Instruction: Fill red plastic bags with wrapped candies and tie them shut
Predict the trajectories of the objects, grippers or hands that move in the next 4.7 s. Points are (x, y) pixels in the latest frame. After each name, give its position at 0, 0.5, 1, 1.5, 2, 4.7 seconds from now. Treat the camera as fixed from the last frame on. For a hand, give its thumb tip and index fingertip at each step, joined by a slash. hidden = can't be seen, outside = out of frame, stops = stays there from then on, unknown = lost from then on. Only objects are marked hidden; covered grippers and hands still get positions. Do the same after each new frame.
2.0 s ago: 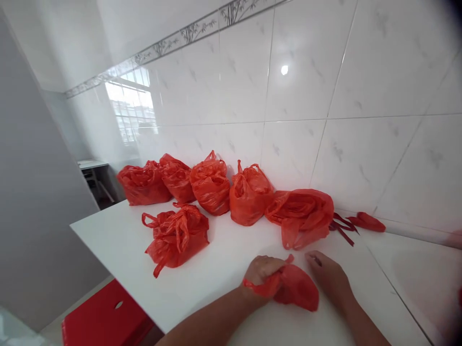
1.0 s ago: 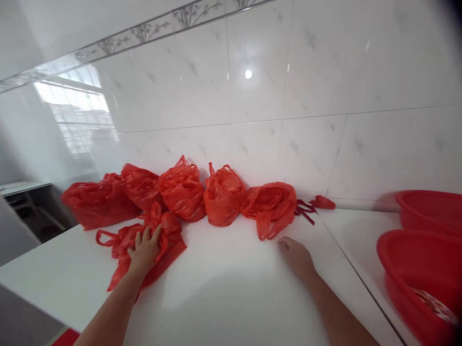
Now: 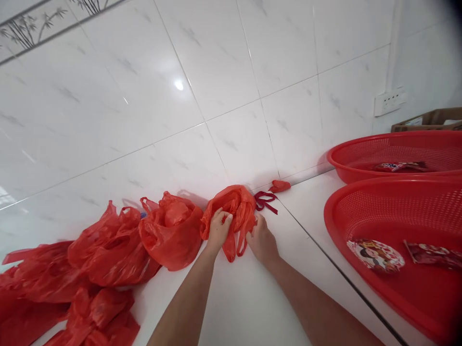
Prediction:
red plastic bag with handles: hidden (233, 213) (228, 251) (226, 273) (245, 258) (250, 315)
left hand: (231, 216)/(234, 218) (231, 225)/(230, 213) (232, 283)/(241, 277) (237, 309)/(247, 304) (206, 300)/(217, 296) (235, 317)/(242, 297)
right hand: (251, 233)/(252, 217) (246, 234)/(244, 215) (262, 227)/(257, 209) (245, 275)/(238, 260) (281, 242)/(285, 239) (258, 322)/(260, 323)

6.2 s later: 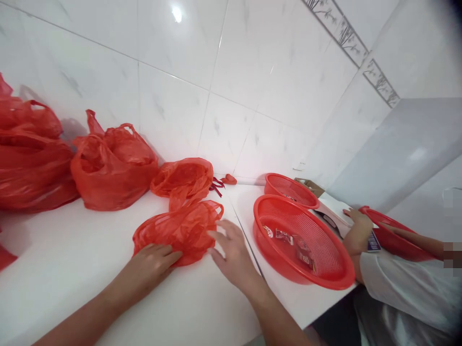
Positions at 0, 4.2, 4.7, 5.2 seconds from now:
red plastic bag with handles: (180, 232) (194, 247) stops
left hand: (173, 261)/(181, 258) (153, 237)/(148, 223) stops

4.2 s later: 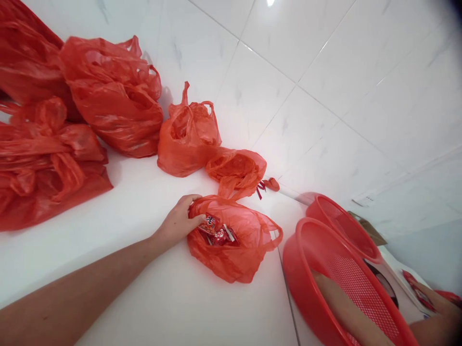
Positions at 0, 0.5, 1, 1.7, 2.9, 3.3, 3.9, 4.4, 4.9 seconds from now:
red plastic bag with handles: (232, 238) (232, 238) (233, 238) (226, 243) (232, 241) (268, 204) (261, 225) (245, 239) (242, 240)
left hand: (205, 214)/(202, 199) (204, 214)/(202, 199) (204, 214)/(202, 199) (205, 215)/(203, 200) (218, 196)/(215, 187) (244, 128)/(241, 109) (245, 131)/(247, 103) (171, 184)/(178, 152) (230, 233)/(236, 206)

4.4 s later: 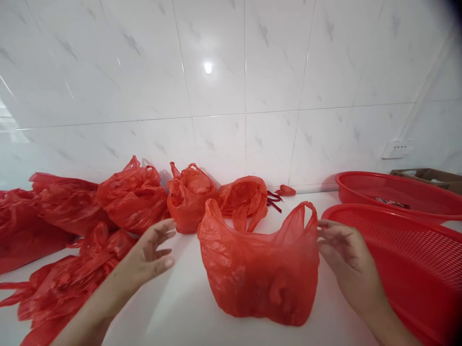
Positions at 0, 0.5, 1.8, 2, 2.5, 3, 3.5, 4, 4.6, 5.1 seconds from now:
red plastic bag with handles: (260, 269) (258, 271) (249, 259) (252, 260) (250, 263) (254, 264) (257, 262) (266, 252) (270, 263) (137, 226)
left hand: (175, 250)/(175, 222) (240, 270)/(243, 239) unknown
right hand: (316, 243)/(320, 231) (265, 236)/(257, 230) (237, 233)/(239, 241) (242, 228)/(242, 236) (249, 226)/(236, 229) (244, 239)/(242, 234) (251, 231)/(243, 228) (271, 224)/(265, 222) (265, 226)/(264, 228) (265, 229)/(264, 228)

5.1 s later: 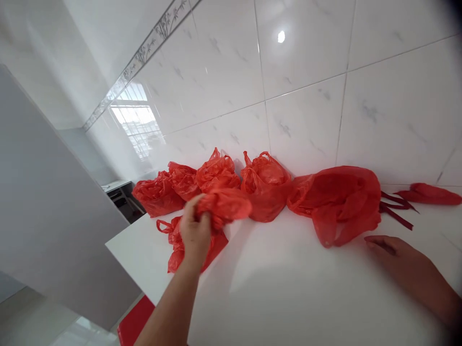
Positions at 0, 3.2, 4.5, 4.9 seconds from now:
red plastic bag with handles: (222, 207) (197, 216) stops
crumpled empty red plastic bag: hidden hidden (338, 200) (402, 198)
red plastic bag of spare bags: (336, 201) (336, 201) (314, 195) (312, 198)
left hand: (207, 215)/(205, 197) (340, 226)/(354, 244) (333, 230)/(329, 213) (320, 220)/(316, 205)
right hand: (369, 244)/(366, 241) (373, 240)/(364, 241) (324, 189)/(326, 193) (415, 206)/(408, 190)

